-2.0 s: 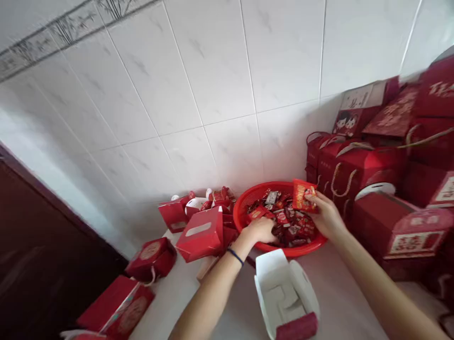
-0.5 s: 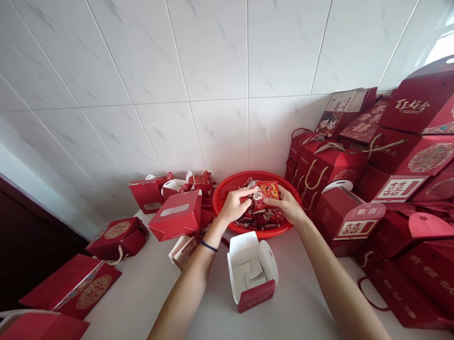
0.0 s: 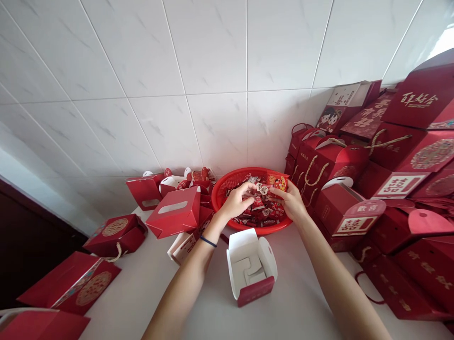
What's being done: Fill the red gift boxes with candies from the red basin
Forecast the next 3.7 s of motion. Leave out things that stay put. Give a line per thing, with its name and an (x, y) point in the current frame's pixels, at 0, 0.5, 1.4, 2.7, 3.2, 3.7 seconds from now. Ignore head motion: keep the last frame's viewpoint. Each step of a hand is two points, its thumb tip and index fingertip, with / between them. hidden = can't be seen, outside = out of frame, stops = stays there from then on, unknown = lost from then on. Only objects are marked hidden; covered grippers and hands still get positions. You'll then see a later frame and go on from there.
small red gift box with white interior: (251, 269) (251, 269) (251, 269) (251, 269) (251, 269) (254, 287)
orange-red snack packet: (277, 182) (281, 182) (283, 182) (250, 223) (246, 230) (240, 252)
red and white wrapped candy: (262, 191) (264, 189) (265, 189) (248, 288) stops
left hand: (252, 199)/(259, 190) (246, 220)/(256, 213) (252, 206)/(253, 205) (231, 270)/(250, 246) (246, 243)/(250, 230) (227, 272)/(236, 263)
right hand: (269, 188)/(274, 181) (272, 186)/(279, 180) (273, 187)/(280, 181) (250, 228)/(248, 220) (252, 235)/(252, 231) (247, 255)/(247, 249)

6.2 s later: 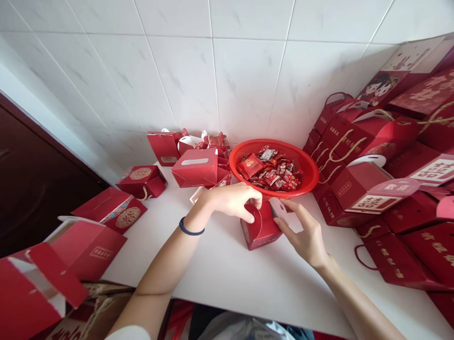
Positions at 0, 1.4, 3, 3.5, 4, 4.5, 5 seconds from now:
small red gift box with white interior: (262, 225) (306, 243) hidden hidden hidden hidden hidden
red gift box with oval window: (196, 167) (196, 167) (196, 167) (196, 167) (219, 159) (298, 214) (291, 215)
dark red handle strip: hidden (261, 255) (261, 255) (261, 255) (261, 255) (261, 255) (284, 265)
left hand: (249, 221)/(254, 213) (306, 238)/(303, 235) (261, 185)/(263, 179) (183, 140)/(176, 139) (208, 158)/(198, 131) (269, 223)/(281, 194) (264, 248)/(268, 251)
right hand: (276, 218)/(277, 203) (302, 249)/(319, 226) unknown

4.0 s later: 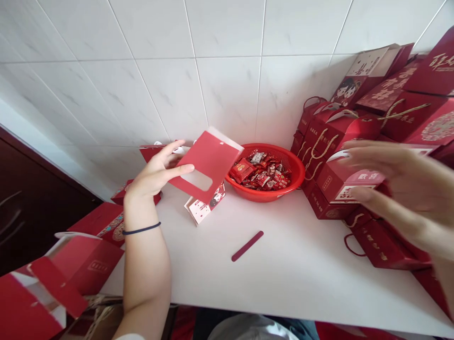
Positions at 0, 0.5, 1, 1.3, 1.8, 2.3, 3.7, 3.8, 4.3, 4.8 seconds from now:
red gift box with oval window: (208, 165) (279, 207) (274, 209) (250, 216) stops
dark red handle strip: (248, 246) (248, 246) (268, 251) (282, 255) (304, 262) hidden hidden hidden hidden hidden
left hand: (197, 165)/(188, 141) (257, 219)/(267, 192) (258, 246)/(263, 249) (261, 247)/(266, 249) (310, 251)/(307, 246) (256, 195)/(263, 200) (243, 180)/(248, 181) (244, 174)/(248, 176) (248, 183)/(249, 192) (247, 183)/(249, 192)
right hand: (353, 187)/(351, 155) (303, 194)/(299, 200) (285, 203)/(281, 198) (286, 206)/(288, 184) (305, 242)/(302, 231) unknown

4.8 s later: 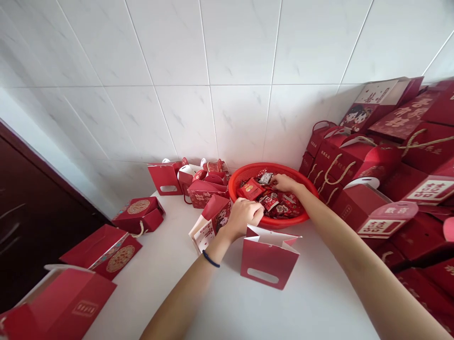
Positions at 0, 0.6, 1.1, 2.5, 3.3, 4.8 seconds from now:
red gift box with oval window: (269, 259) (269, 259) (269, 259) (272, 251) (278, 259) (270, 248)
left hand: (258, 208)/(260, 219) (257, 208)/(260, 219) (262, 207)/(266, 209) (262, 232)/(267, 219) (266, 247)/(270, 241) (259, 240)/(265, 232)
right hand: (266, 184)/(270, 185) (266, 182)/(274, 183) (274, 164)/(278, 171) (272, 199)/(273, 208) (298, 183)/(299, 189) (281, 189)/(286, 193)

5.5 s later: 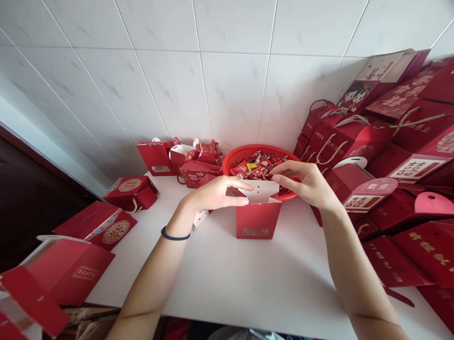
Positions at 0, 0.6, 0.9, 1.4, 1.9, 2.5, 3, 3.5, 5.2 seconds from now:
red gift box with oval window: (258, 213) (257, 214) (257, 214) (255, 216) (257, 221) (311, 234) (337, 232) (337, 231) hidden
red and white gift box with cartoon couple: (201, 215) (201, 215) (201, 215) (201, 215) (201, 215) (201, 215) (201, 215) (201, 215) (207, 201)
left hand: (250, 202)/(254, 191) (249, 194)/(251, 193) (252, 199)/(246, 197) (250, 200)/(249, 198) (252, 205)/(251, 202) (259, 191)/(256, 192) (260, 191)/(256, 192) (261, 190)/(256, 190) (199, 203)/(203, 189)
right hand: (271, 178)/(270, 177) (269, 197)/(260, 191) (265, 198)/(261, 197) (266, 202)/(268, 208) (273, 211)/(288, 225) (349, 238)/(340, 242) (368, 234)/(363, 229) (368, 236)/(366, 234) unknown

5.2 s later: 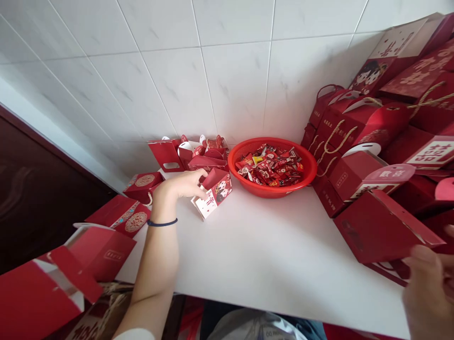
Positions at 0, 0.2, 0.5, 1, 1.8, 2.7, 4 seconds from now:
red and white gift box with cartoon couple: (213, 193) (215, 197) (245, 235) (260, 213) stops
left hand: (206, 195)/(209, 182) (201, 194)/(207, 189) (243, 211)/(254, 211) (261, 195)/(249, 201) (258, 180)/(267, 182) (256, 171)/(268, 169) (262, 155)/(265, 152)

